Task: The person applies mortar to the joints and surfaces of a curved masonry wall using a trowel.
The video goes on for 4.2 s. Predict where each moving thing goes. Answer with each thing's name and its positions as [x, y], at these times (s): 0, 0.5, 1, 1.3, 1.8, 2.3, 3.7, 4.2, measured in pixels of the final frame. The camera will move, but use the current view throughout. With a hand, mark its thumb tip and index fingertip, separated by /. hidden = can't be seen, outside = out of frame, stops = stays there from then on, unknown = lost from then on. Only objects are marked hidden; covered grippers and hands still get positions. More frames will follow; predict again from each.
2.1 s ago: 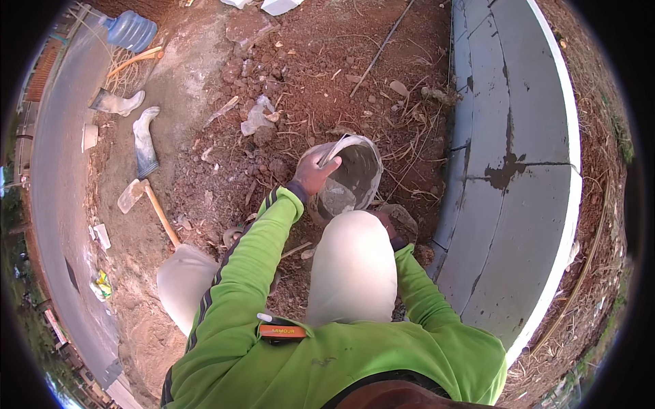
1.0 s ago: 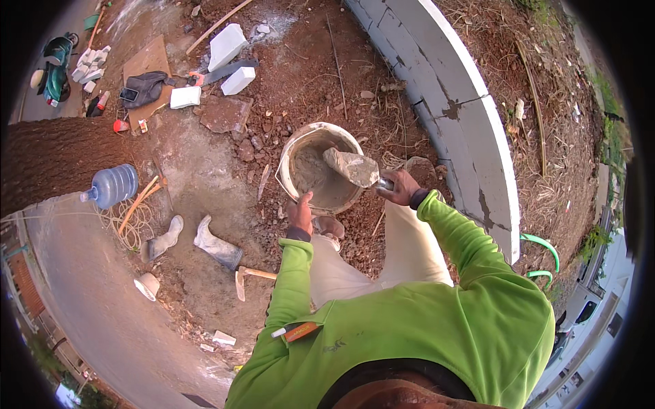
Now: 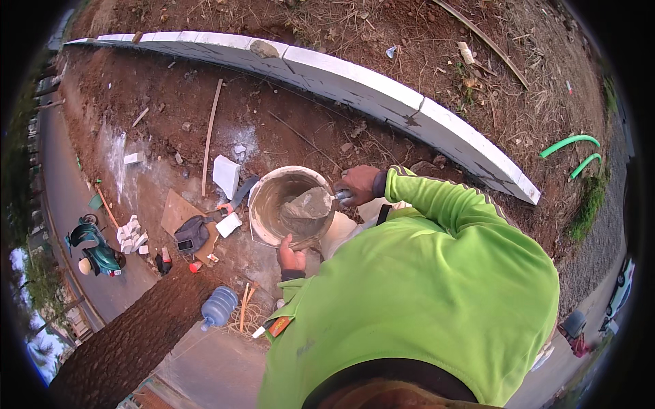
mortar-stained bucket: [292, 208] [270, 176] [262, 166] [261, 176] [239, 184] [226, 205] [247, 221] [250, 185]
wooden-handled trowel: [314, 203] [300, 169] [292, 163] [280, 170] [247, 180] [257, 202] [273, 211] [259, 175]
small grey-brown stone: [264, 49] [264, 49] [264, 49] [264, 49] [264, 49] [261, 47] [336, 134] hidden
left hand: [288, 235]/[288, 231] [261, 204]/[260, 199] [252, 195]/[252, 188] [253, 206]/[252, 199] [238, 214]/[238, 208] [226, 232]/[229, 226] [251, 244]/[250, 242] [253, 203]/[248, 205]
right hand: [345, 203]/[343, 194] [332, 179]/[328, 169] [327, 175]/[328, 165] [313, 176]/[314, 169] [270, 188]/[266, 168] [262, 62]/[269, 45] [332, 140]/[337, 138] [264, 168]/[272, 156]

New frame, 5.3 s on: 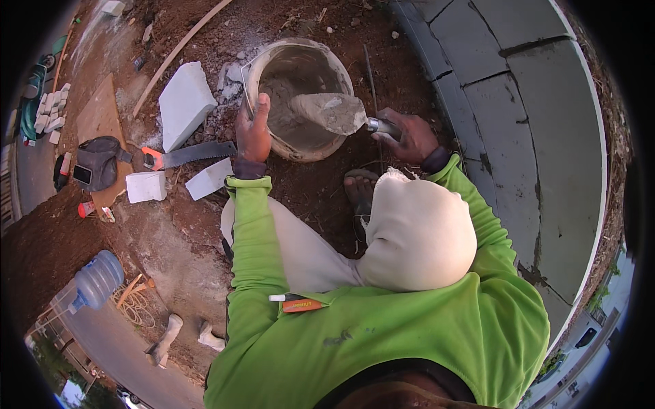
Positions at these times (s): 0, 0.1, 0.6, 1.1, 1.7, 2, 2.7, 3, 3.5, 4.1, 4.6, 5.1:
mortar-stained bucket: [299, 99] [293, 99] [289, 102] [286, 102] stops
wooden-handled trowel: [339, 113] [353, 110] [509, 99] [529, 124] [520, 97] [511, 89] [486, 35] [499, 38] [475, 19] outside [475, 58] [519, 124]
left hand: [262, 93]/[259, 89] [255, 97]/[252, 91] [241, 103]/[243, 99] [241, 109]/[239, 104] [235, 104]/[235, 103] [240, 101]/[242, 98] [243, 100]/[244, 91] [240, 106]/[241, 97] [242, 105]/[242, 95] [242, 104]/[244, 97] [239, 106]/[237, 102] [236, 109]/[235, 101]
right hand: [377, 137]/[380, 119] [386, 140]/[389, 122] [496, 137]/[501, 143] [524, 162]/[527, 169] [499, 127]/[511, 126] [496, 119]/[509, 117] [479, 68]/[488, 67] [478, 69]/[493, 67] [463, 46]/[472, 44] [455, 24]/[466, 28] [466, 92]/[476, 91] [495, 152]/[501, 151]

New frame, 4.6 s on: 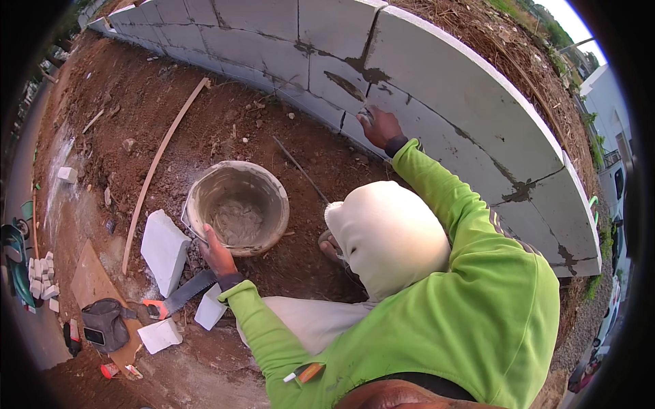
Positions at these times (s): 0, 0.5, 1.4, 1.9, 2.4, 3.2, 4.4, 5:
mortar-stained bucket: [237, 208] [237, 209] [250, 205] [255, 206] [254, 209] [252, 210] [244, 208] [246, 205]
wooden-handled trowel: [349, 89] [411, 106] [393, 96] [316, 177] [287, 192] [269, 225] [299, 208] [388, 101]
left hand: [206, 225]/[204, 226] [204, 228]/[202, 225] [220, 218]/[213, 213] [224, 219]/[221, 214] [226, 221]/[227, 213] [222, 220]/[224, 213] [205, 229]/[206, 223] [208, 223]/[208, 218]
right hand: [360, 118]/[368, 112] [410, 140]/[416, 137] [406, 127]/[413, 122] [351, 192]/[353, 179] [325, 180]/[321, 171] [291, 212]/[294, 203] [323, 217]/[320, 220] [403, 119]/[409, 132]

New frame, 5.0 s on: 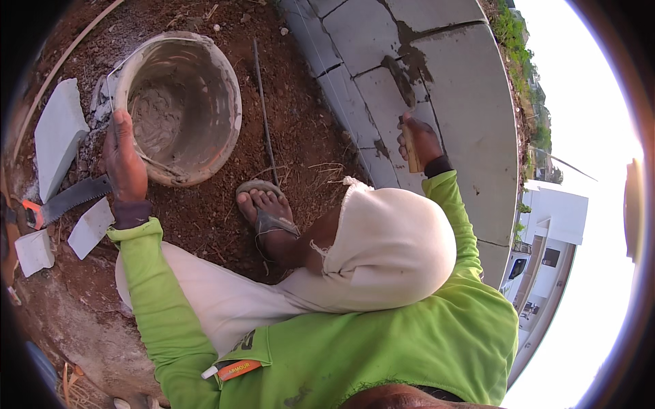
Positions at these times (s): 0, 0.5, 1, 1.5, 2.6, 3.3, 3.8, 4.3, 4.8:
wooden-handled trowel: [403, 87] [412, 92] [418, 79] [387, 89] [397, 94] [416, 104] [352, 89] [364, 106] [213, 101]
left hand: [118, 116]/[121, 109] [111, 123]/[115, 115] [110, 118]/[114, 112] [112, 115]/[118, 108] [108, 118]/[114, 111] [109, 118]/[117, 110] [109, 120]/[114, 113] [111, 127]/[115, 119] [123, 117]/[128, 106]
right hand: [406, 113]/[400, 127] [408, 121]/[403, 134] [399, 103]/[397, 114] [387, 118]/[386, 128] [389, 119]/[394, 123] [402, 133]/[406, 137] [352, 112]/[360, 112] [369, 131]/[370, 136] [260, 136]/[254, 137]

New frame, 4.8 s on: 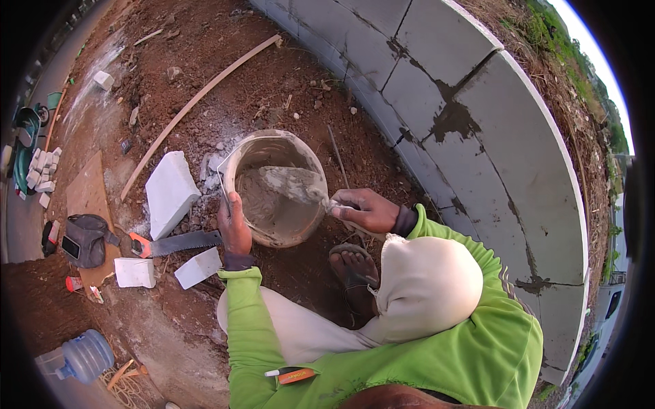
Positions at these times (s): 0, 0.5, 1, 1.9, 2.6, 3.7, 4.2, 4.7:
mortar-stained bucket: [274, 188] [268, 192] [270, 190] [280, 192] [280, 199] [260, 194] [261, 185] [257, 184]
wooden-handled trowel: [300, 185] [287, 210] [288, 207] [287, 206] [310, 191] [306, 198] [345, 210] [318, 203]
thin white string line: hidden [366, 101] [280, 121] [335, 179] stops
left hand: [232, 195]/[235, 186] [221, 202]/[226, 193] [223, 201]/[226, 194] [240, 197]/[243, 189] [246, 205]/[246, 191] [216, 204]/[220, 194] [221, 190]/[224, 183] [214, 200]/[218, 191]
right hand: [337, 211]/[336, 211] [371, 106]/[370, 107] [310, 161]/[301, 162] [311, 231]/[323, 214] [343, 182]/[330, 174] [354, 214]/[341, 192] [401, 227]/[377, 209] [341, 234]/[344, 226]

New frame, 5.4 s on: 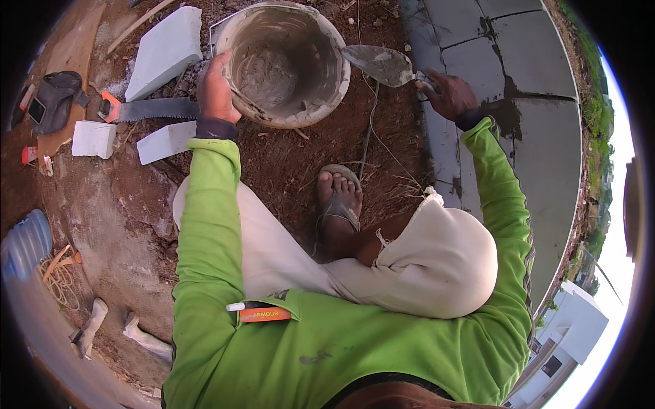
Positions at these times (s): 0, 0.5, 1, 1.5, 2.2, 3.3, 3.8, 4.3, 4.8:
mortar-stained bucket: [281, 64] [289, 65] [310, 72] [313, 76] [314, 79] [303, 76] [294, 75] stops
wooden-handled trowel: [387, 66] [358, 132] [386, 98] [367, 109] [309, 129] [452, 113] [472, 131] [447, 117] [439, 117]
left hand: [221, 54]/[232, 47] [236, 49]/[242, 43] [275, 50]/[278, 43] [285, 57]/[286, 45] [279, 61]/[281, 50] [259, 52]/[263, 46] [245, 49]/[248, 44] [242, 49]/[244, 44] [250, 48]/[253, 42]
right hand: [420, 88]/[425, 73] [391, 161]/[394, 150] [421, 115]/[427, 103] [401, 133]/[402, 123] [344, 153]/[345, 149] [460, 133]/[457, 146] [475, 157]/[469, 164] [438, 135]/[449, 136] [432, 140]/[439, 144]

